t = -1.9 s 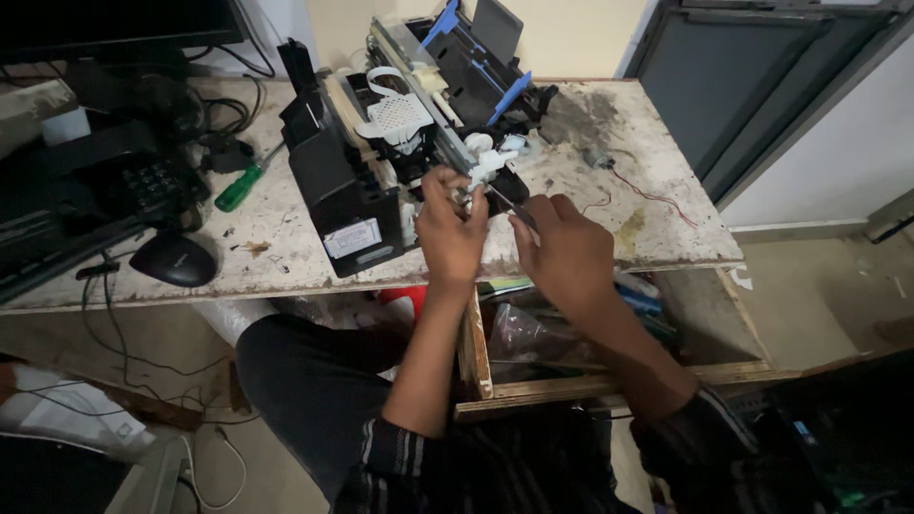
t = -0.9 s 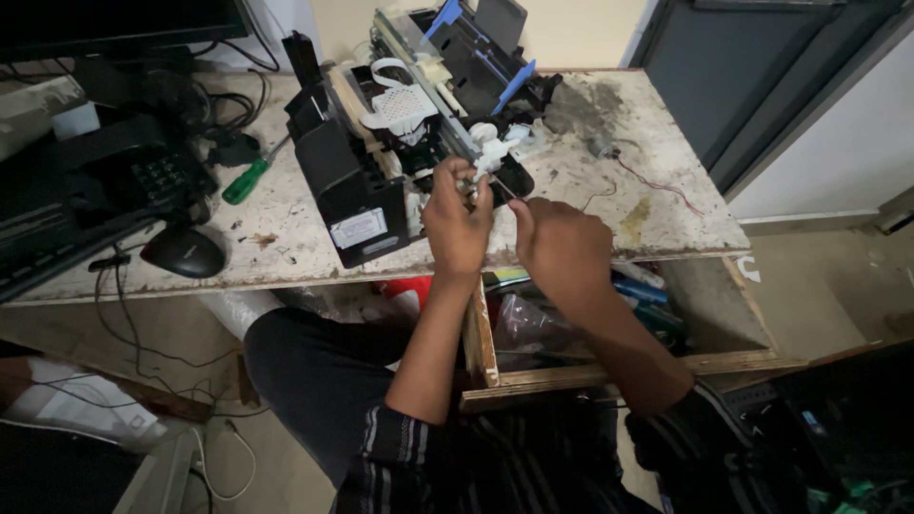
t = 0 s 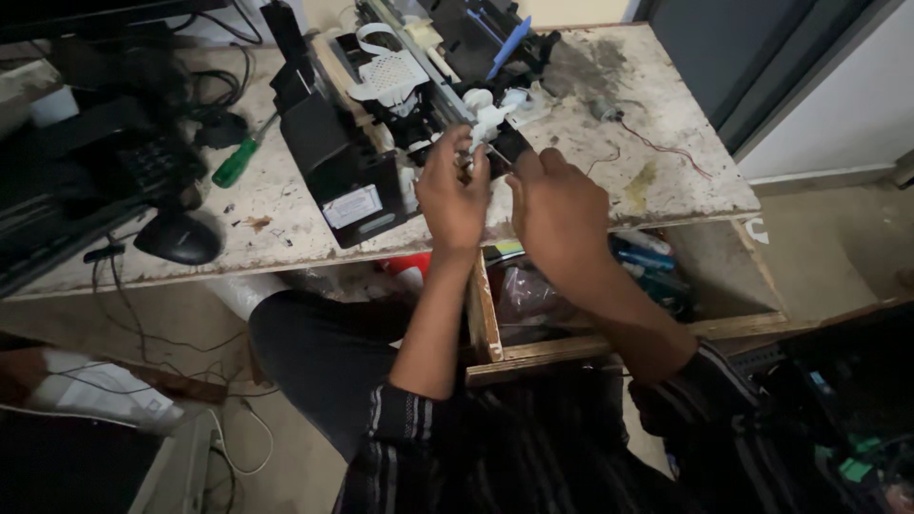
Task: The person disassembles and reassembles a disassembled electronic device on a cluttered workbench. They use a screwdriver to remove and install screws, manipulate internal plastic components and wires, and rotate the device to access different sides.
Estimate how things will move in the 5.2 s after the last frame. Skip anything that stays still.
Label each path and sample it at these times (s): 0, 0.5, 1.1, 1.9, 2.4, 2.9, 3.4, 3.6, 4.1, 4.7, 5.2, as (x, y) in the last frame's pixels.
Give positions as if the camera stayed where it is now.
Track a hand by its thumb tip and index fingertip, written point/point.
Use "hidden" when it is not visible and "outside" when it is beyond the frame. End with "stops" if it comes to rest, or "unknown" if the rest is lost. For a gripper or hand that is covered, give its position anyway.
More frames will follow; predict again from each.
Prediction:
thin black screwdriver: (510, 166) (512, 157) (521, 160) (518, 159) (518, 162) (519, 160) (512, 159) (517, 165) (507, 157) (490, 156) (485, 158)
left hand: (481, 147)/(461, 126) (481, 147)/(469, 125) (483, 146)/(470, 121) (486, 147)/(468, 121) (485, 145)/(468, 122) (483, 143)/(467, 119) (483, 146)/(467, 120) (482, 144)/(466, 119) (482, 142)/(460, 106) stops
right hand: (508, 179)/(525, 178) (511, 164)/(530, 181) (515, 176)/(527, 174) (514, 168)/(532, 182) (509, 168)/(532, 184) (516, 175)/(527, 174) (507, 171)/(525, 185) (510, 183)/(526, 166) (508, 181)/(518, 174) (509, 191)/(504, 166) (500, 180)/(510, 170)

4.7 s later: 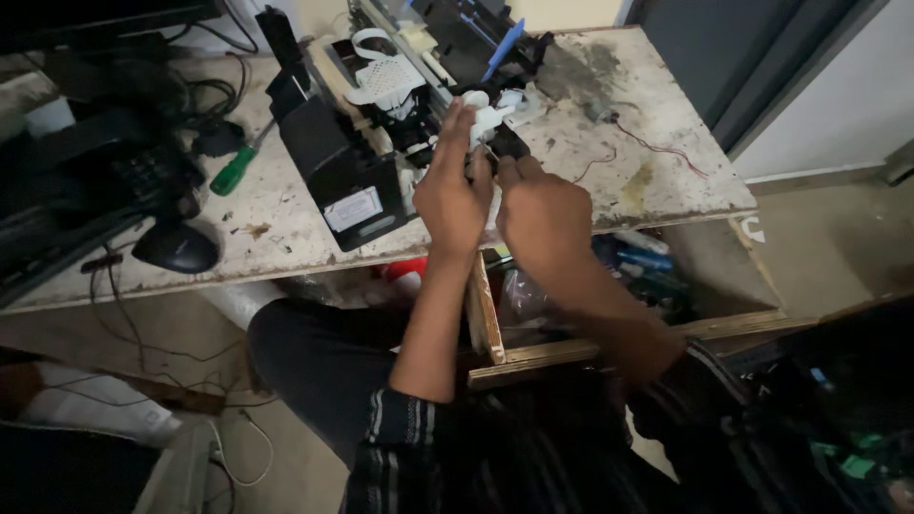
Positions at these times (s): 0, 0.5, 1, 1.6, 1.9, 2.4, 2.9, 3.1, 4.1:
thin black screwdriver: (494, 158) (470, 171) (477, 173) (479, 169) (587, 143) (663, 124) (653, 167) (677, 167) (677, 167)
thin red and black wire: (604, 160) (604, 160) (604, 160) (604, 160) (604, 160) (604, 160) (604, 160) (518, 177) (616, 76)
left hand: (477, 146)/(468, 103) (475, 150)/(464, 106) (475, 151)/(466, 111) (477, 150)/(467, 108) (466, 157)/(445, 121) (482, 145)/(469, 130) (455, 147)/(449, 134) (456, 147)/(450, 136) (468, 145)/(468, 146)
right hand: (510, 194)/(505, 169) (502, 183)/(511, 172) (501, 173)/(521, 189) (500, 168)/(510, 180) (582, 129)/(581, 125) (629, 144)/(643, 137) (570, 177)/(573, 159) (523, 191)/(532, 159) (718, 73)/(685, 67)

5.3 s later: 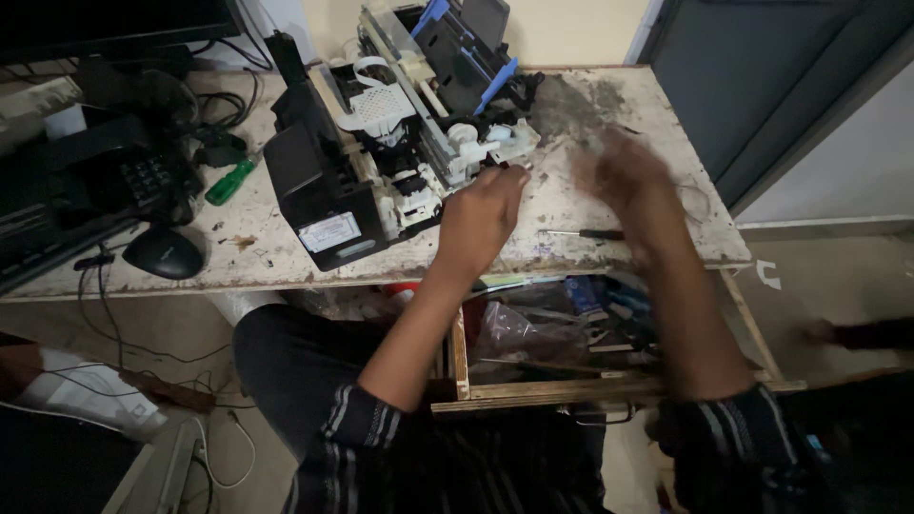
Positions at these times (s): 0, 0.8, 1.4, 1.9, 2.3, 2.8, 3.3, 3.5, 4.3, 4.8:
disassembled printer: (398, 128) (397, 131) (389, 127) (417, 133) (430, 129) (427, 146) (424, 143) (424, 140) (427, 138) (433, 138)
wooden drawer: (597, 338) (597, 338) (597, 338) (597, 338) (597, 338) (590, 337) (588, 305) (584, 311) stops
thin red and black wire: (560, 138) (527, 107) (501, 82) hidden hidden hidden hidden hidden (443, 212) (443, 212)
left hand: (524, 183)/(525, 172) (369, 214)/(268, 223) (392, 209)/(276, 210) (362, 212)/(238, 164) (326, 251)/(301, 224) (457, 424)/(469, 393) (492, 427)/(482, 419) (501, 425)/(481, 416) (476, 258)/(428, 210) (452, 249)/(383, 211)
right hand: (615, 156)/(609, 135) (540, 172)/(542, 134) (515, 83)/(512, 57) (527, 145)/(522, 128) (509, 185)/(502, 154) (500, 211)/(477, 175) (487, 179)/(469, 139) (488, 181)/(474, 141) (619, 73)/(605, 57) (608, 38)/(582, 25)

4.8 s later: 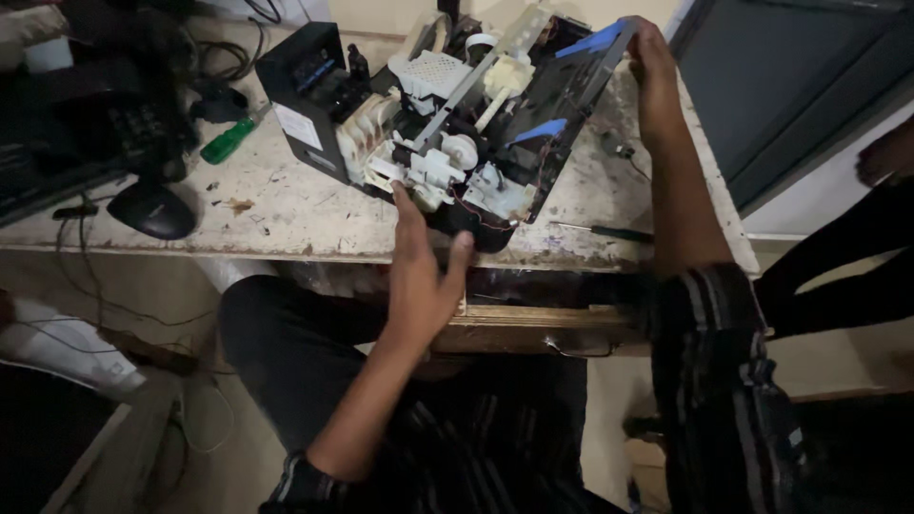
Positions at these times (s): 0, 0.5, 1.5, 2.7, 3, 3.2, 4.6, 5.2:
disassembled printer: (454, 114) (463, 124) (465, 136) stops
left hand: (465, 236)/(395, 188) (321, 171)/(334, 146) (312, 159)/(326, 158) (354, 189)/(352, 170) (360, 187)/(364, 174) (376, 187)/(379, 170) (369, 177)/(363, 168) (364, 169)/(353, 176)
right hand: (650, 25)/(622, 8) (656, 124)/(646, 92) (512, 269)/(520, 259) (378, 131)/(373, 122) (371, 127)/(374, 104) (366, 133)/(368, 107) (377, 159)/(381, 134) (374, 142)/(372, 117)

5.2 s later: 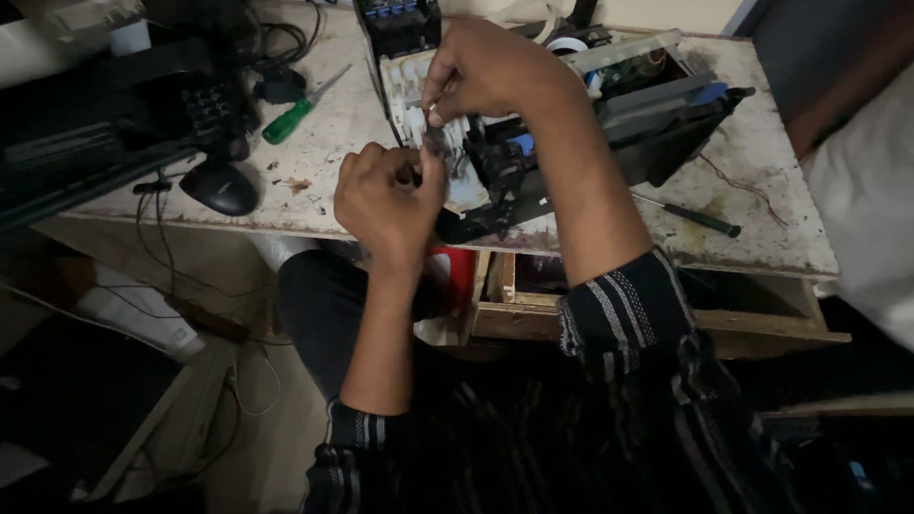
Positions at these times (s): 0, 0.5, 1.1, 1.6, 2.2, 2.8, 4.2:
left hand: (426, 151)/(414, 158) (429, 145)/(398, 137) (426, 128)/(401, 103) (431, 128)/(402, 93) (430, 133)/(408, 102) (433, 135)/(408, 106) (407, 133)/(402, 82)
right hand: (434, 123)/(433, 98) (442, 125)/(445, 99) (434, 112)/(430, 89) (442, 118)/(437, 100) (438, 117)/(441, 87) (430, 113)/(425, 68) (419, 95)/(424, 70)

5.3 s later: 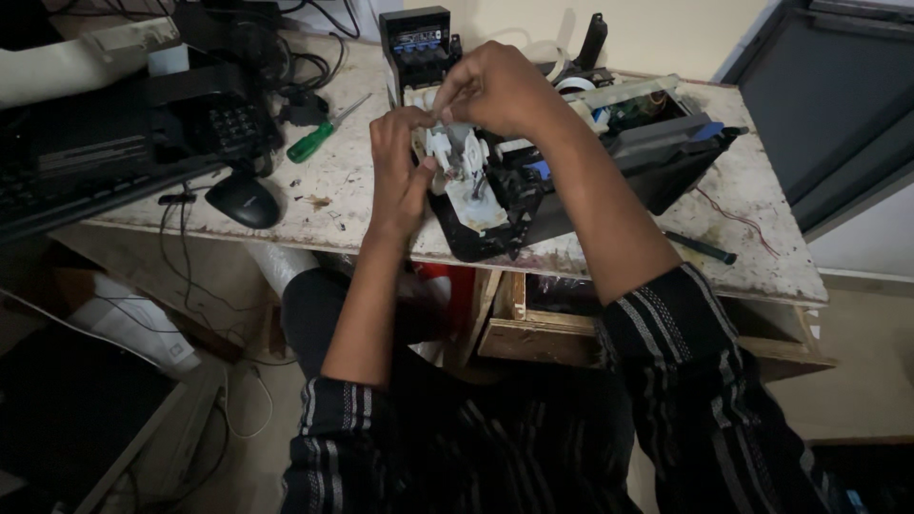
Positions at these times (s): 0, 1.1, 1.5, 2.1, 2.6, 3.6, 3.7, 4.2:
right hand: (446, 117)/(443, 106) (457, 114)/(456, 103) (457, 103)/(462, 93) (454, 123)/(462, 105) (455, 122)/(467, 103) (452, 124)/(464, 108) (453, 122)/(464, 106) (455, 120)/(477, 111)

